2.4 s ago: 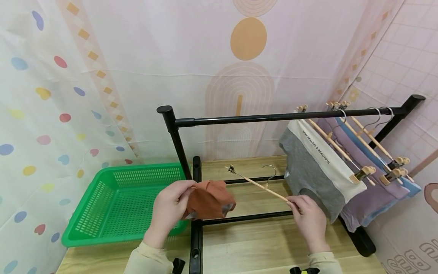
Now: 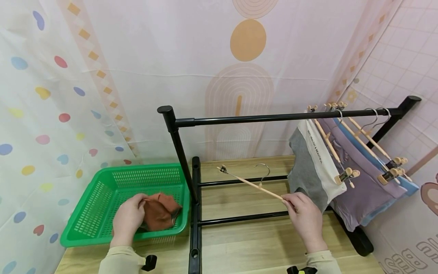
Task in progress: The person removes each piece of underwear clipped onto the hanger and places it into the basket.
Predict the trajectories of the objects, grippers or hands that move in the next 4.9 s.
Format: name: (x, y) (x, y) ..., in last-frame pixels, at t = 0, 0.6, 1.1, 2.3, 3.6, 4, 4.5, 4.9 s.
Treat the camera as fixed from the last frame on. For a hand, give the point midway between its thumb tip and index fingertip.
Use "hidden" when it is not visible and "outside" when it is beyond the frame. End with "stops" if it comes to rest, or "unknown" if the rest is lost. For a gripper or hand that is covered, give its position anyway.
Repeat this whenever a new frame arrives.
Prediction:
wooden clip hanger: (260, 188) (258, 184) (257, 179) (244, 156) (216, 142) (210, 143) (213, 142) (215, 146)
left hand: (138, 198) (140, 197) (152, 195) (180, 199) (199, 210) (200, 211) (201, 210) (203, 209)
right hand: (271, 198) (271, 193) (272, 188) (263, 164) (233, 149) (227, 150) (228, 151) (230, 160)

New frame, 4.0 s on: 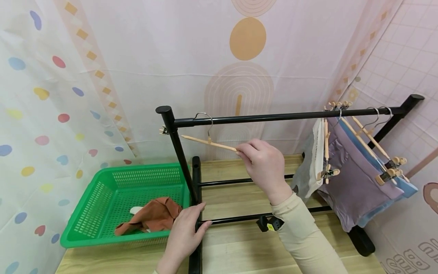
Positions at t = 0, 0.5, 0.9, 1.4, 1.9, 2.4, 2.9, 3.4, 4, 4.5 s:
gray underwear with white waistband: (311, 161) (311, 161) (311, 161) (311, 161) (311, 161) (311, 161) (311, 161) (311, 161) (311, 161) (314, 170)
left hand: (199, 211) (201, 210) (202, 209) (203, 206) (208, 202) (209, 199) (215, 199) (218, 203) (225, 198) (230, 198)
right hand: (226, 150) (228, 152) (230, 160) (232, 168) (248, 172) (264, 169) (289, 160) (311, 152) (321, 155) (322, 160)

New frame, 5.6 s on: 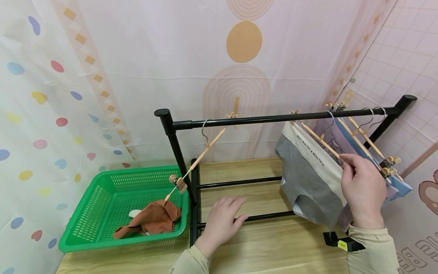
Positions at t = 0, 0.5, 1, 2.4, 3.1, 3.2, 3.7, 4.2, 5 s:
wooden clip hanger: (322, 142) (323, 137) (315, 140) (294, 157) (276, 174) (274, 176) (265, 185) (259, 187) (256, 188)
gray underwear with white waistband: (312, 175) (313, 173) (305, 175) (289, 187) (282, 200) (280, 201) (273, 208) (269, 210) (265, 211)
left hand: (237, 206) (239, 207) (240, 196) (221, 172) (217, 172) (218, 173) (221, 180) (220, 182) (209, 184)
right hand: (332, 159) (336, 155) (330, 159) (314, 172) (296, 183) (294, 185) (284, 190) (278, 191) (275, 189)

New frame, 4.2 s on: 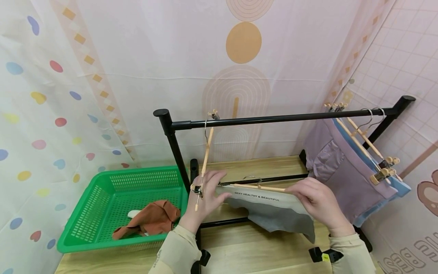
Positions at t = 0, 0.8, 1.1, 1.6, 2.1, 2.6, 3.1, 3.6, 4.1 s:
wooden clip hanger: (259, 187) (255, 188) (250, 188) (244, 189) (241, 189) (239, 190) stops
gray underwear with white waistband: (268, 210) (264, 211) (257, 211) (250, 213) (248, 213) (251, 219) stops
left hand: (219, 182) (208, 184) (199, 185) (195, 188) (192, 190) (191, 191) (190, 190) (196, 188) (209, 193)
right hand: (278, 191) (274, 189) (268, 187) (261, 187) (258, 187) stops

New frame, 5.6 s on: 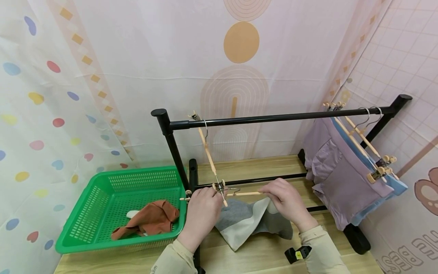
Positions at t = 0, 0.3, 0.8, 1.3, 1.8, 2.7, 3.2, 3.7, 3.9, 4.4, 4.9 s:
gray underwear with white waistband: (251, 221) (251, 221) (250, 222) (250, 223) (249, 223) (249, 224) (249, 225) (248, 225) (252, 235) stops
left hand: (214, 196) (215, 195) (212, 198) (207, 198) (206, 200) (210, 202) (208, 204) (208, 200) (208, 198) (207, 198) (211, 200)
right hand: (251, 191) (251, 191) (251, 192) (253, 191) (261, 190) (262, 194) (262, 195) (261, 195) (260, 194) (259, 195) (256, 195)

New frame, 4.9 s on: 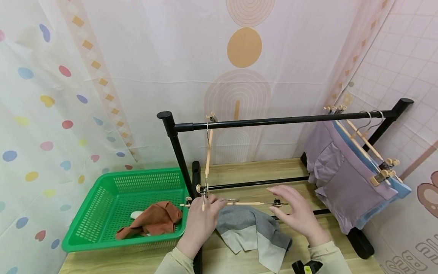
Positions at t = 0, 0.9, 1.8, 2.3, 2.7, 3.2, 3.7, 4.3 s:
wooden clip hanger: (233, 203) (237, 207) (244, 205) (254, 188) (263, 177) (270, 177) (272, 177) (275, 177)
left hand: (214, 201) (217, 204) (222, 204) (219, 204) (218, 210) (229, 216) (232, 217) (233, 218)
right hand: (259, 197) (257, 207) (264, 208) (275, 199) (282, 192) (289, 192) stops

